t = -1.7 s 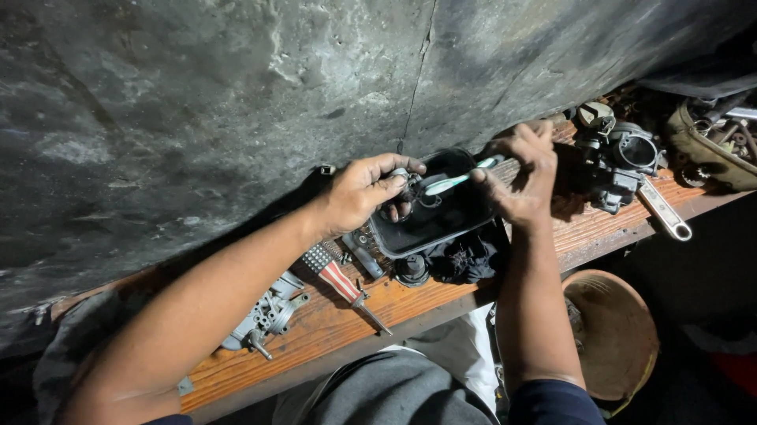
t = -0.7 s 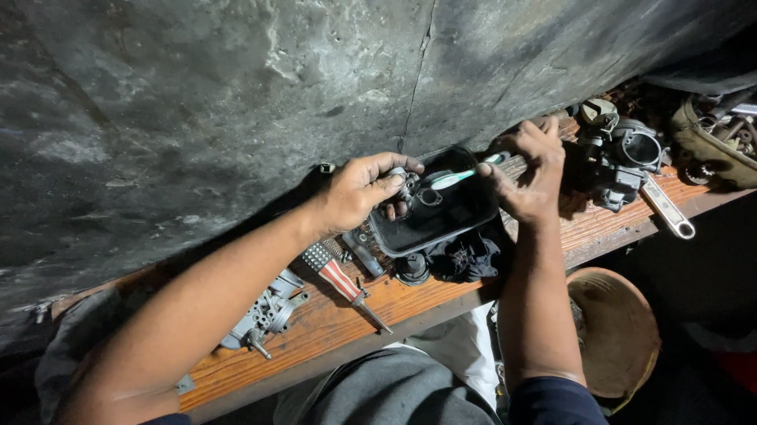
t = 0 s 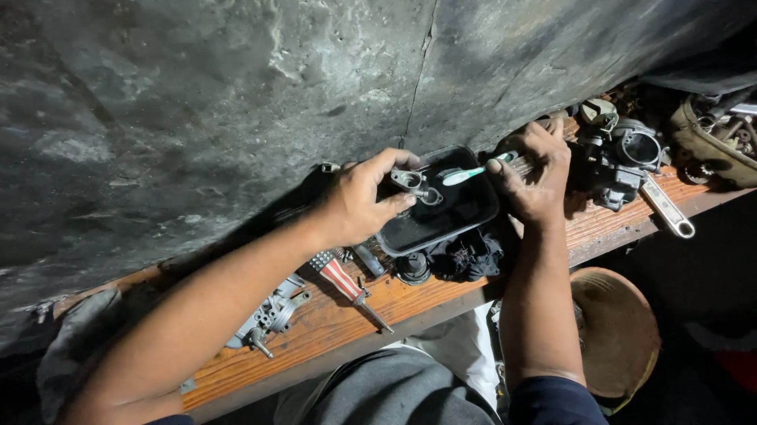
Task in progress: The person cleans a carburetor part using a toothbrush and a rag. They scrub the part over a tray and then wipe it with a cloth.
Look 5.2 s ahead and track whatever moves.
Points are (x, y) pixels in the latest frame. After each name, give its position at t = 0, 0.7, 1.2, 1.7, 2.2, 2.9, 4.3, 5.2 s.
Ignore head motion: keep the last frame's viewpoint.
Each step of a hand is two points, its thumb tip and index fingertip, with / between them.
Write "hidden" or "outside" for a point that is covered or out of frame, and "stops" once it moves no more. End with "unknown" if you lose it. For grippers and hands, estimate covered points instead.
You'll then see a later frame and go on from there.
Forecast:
green and white toothbrush: (487, 166) (481, 171) (481, 165) (472, 163) (485, 169) (459, 177) (474, 170) (479, 174)
small silver carburetor part: (406, 182) (407, 183) (405, 183) (403, 190) (404, 193) (400, 195) (405, 197) (409, 196)
left hand: (415, 199)/(421, 164) (410, 206)/(413, 178) (407, 201)/(410, 170) (406, 207)/(413, 178) (406, 207)/(409, 182) (408, 209)/(407, 180) (406, 211)/(410, 185) (406, 209)/(418, 183)
right hand: (483, 169)/(497, 164) (488, 170)/(503, 160) (492, 169)/(510, 158) (479, 170)/(495, 153) (486, 170)/(507, 155) (462, 173)/(482, 164) (474, 166)/(495, 159) (475, 171)/(496, 159)

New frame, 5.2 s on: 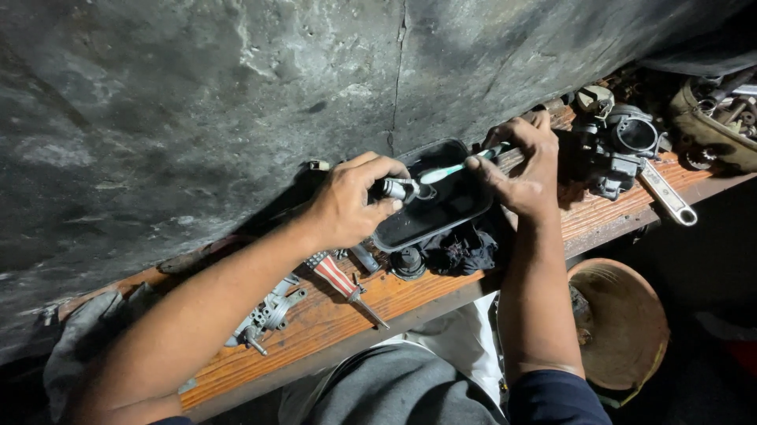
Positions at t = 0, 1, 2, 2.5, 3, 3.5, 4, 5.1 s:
green and white toothbrush: (466, 164) hidden (462, 188) stops
small silver carburetor part: (399, 189) (402, 190) (409, 203) (416, 208) (416, 199) (417, 196) (414, 194) (408, 170)
dark navy rag: (459, 250) (459, 250) (465, 253) (452, 224) (421, 235) (425, 229) (425, 226) (479, 215)
left hand: (396, 202)/(407, 176) (400, 205)/(405, 179) (413, 216)/(404, 191) (416, 227)/(417, 197) (417, 214)/(421, 181) (408, 209)/(418, 178) (408, 202)/(419, 172) (397, 181)/(407, 150)
right hand: (465, 162)/(486, 149) (456, 177)/(473, 159) (485, 274)/(485, 245) (477, 220)/(488, 211) (428, 217)/(435, 196) (432, 210)/(434, 198) (432, 206)/(434, 193) (505, 174)/(482, 166)

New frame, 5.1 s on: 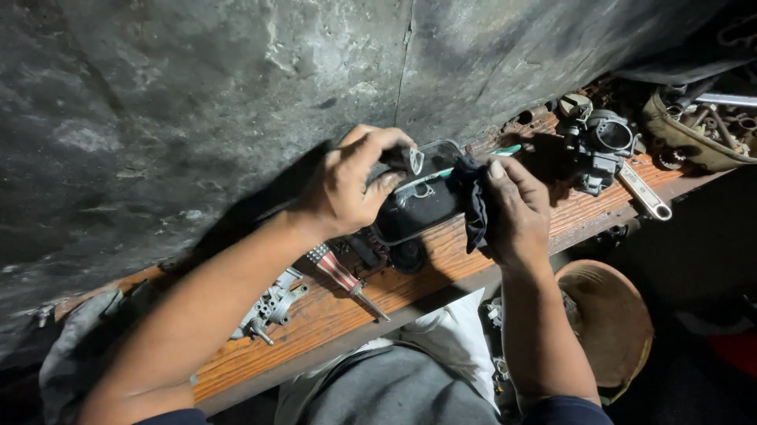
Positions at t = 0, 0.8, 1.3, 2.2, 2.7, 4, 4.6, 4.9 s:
small silver carburetor part: (409, 161) (413, 178) (409, 176) (419, 186) (412, 156) (411, 179) (412, 164) (407, 164)
dark navy rag: (474, 203) (417, 215) (419, 214) (437, 210) (464, 194) (448, 195) (448, 197) (425, 197)
left hand: (398, 171)/(408, 141) (407, 190)/(422, 160) (408, 187)/(419, 158) (407, 187)/(425, 171) (403, 171)/(407, 141) (405, 188)/(411, 153) (410, 177)/(386, 138) (417, 178)/(391, 138)
right hand: (496, 165)/(476, 159) (435, 192)/(432, 190) (428, 187)/(427, 177) (428, 188)/(432, 181) (470, 161)/(481, 146) (447, 197)/(440, 199) (458, 168)/(455, 152) (453, 156)/(447, 146)

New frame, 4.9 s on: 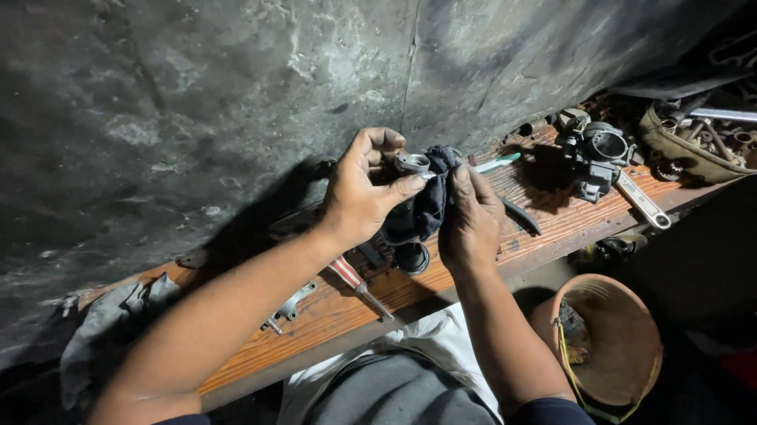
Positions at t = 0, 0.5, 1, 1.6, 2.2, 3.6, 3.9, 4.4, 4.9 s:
dark navy rag: (428, 198) (429, 176) (434, 169) (427, 174) (416, 181) (402, 190) (405, 178) (413, 160) (394, 163)
left hand: (420, 179)/(397, 143) (410, 169)/(392, 144) (415, 179)/(414, 161) (418, 205)/(397, 172) (392, 207)/(385, 181) (377, 214)/(378, 220) (391, 233)/(390, 224) (379, 197)/(366, 176) (379, 193)/(365, 167)
right hand: (454, 160)/(449, 152) (453, 181)/(465, 155) (432, 177)/(429, 164) (431, 172)/(425, 158) (432, 190)/(431, 165) (396, 193)/(396, 198) (391, 186)/(399, 185) (407, 161)/(408, 168) (388, 173)/(395, 163)

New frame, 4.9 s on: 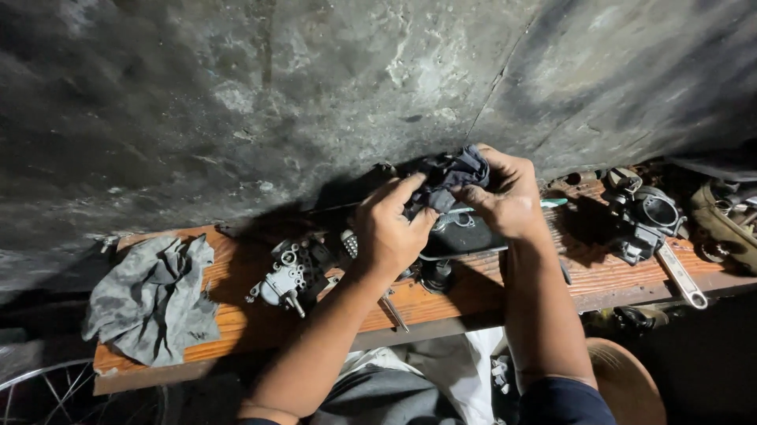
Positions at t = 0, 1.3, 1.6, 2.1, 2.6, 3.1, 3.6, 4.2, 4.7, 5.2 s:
small silver carburetor part: hidden (434, 175) (443, 181) hidden hidden hidden (442, 184) (449, 191) (440, 180) (433, 189)
dark navy rag: (453, 179) (485, 162) (477, 167) (447, 188) (449, 196) (445, 195) (474, 178) (473, 186) (487, 169) (463, 187)
left hand: (430, 204)/(425, 177) (438, 191)/(418, 177) (446, 197)/(426, 179) (440, 207)/(430, 182) (442, 211)/(443, 186) (444, 210)/(445, 187) (445, 198)/(433, 180) (444, 205)/(436, 181) (434, 192)/(431, 179) (439, 197)/(431, 175)
right hand: (445, 187)/(454, 180) (492, 157)/(500, 139) (474, 165)/(476, 149) (458, 187)/(450, 170) (460, 190)/(456, 188) (467, 181)/(454, 183) (479, 175)/(476, 154) (461, 176)/(463, 172) (496, 157)/(492, 149) (444, 198)/(452, 177)

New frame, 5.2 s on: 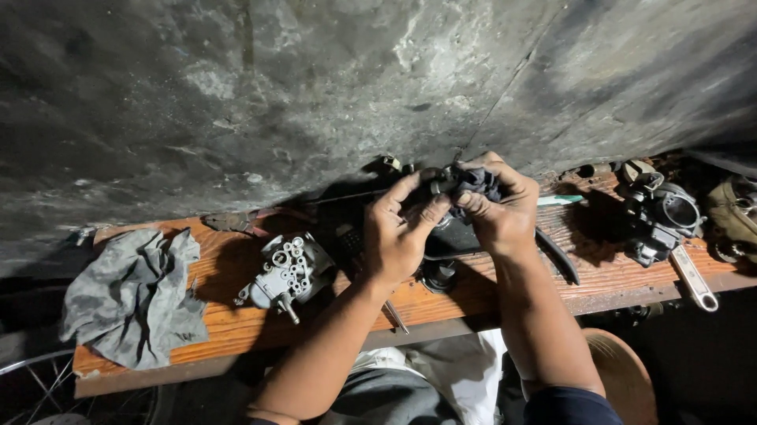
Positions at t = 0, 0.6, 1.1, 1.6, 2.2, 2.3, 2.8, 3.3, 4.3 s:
small silver carburetor part: (440, 187) (433, 175) (420, 169) (434, 177) (444, 180) (443, 180) (445, 178) (452, 181) (453, 190)
dark navy rag: (472, 184) (503, 166) (454, 186) (462, 192) (475, 192) (482, 192) (478, 186) (477, 191) (472, 197)
left hand: (447, 196)/(438, 171) (435, 186)/(428, 170) (436, 188)/(416, 170) (452, 195)/(428, 176) (458, 203)/(439, 178) (456, 199)/(437, 176) (454, 197)/(440, 178) (456, 198)/(441, 173) (455, 201)/(452, 190)
right hand: (451, 196)/(460, 171) (499, 158)/(512, 142) (432, 200)/(441, 168) (444, 193)/(456, 187) (453, 205)/(465, 198) (468, 202)/(474, 192) (462, 189)/(470, 174) (470, 188)/(462, 186) (473, 183)/(461, 174)

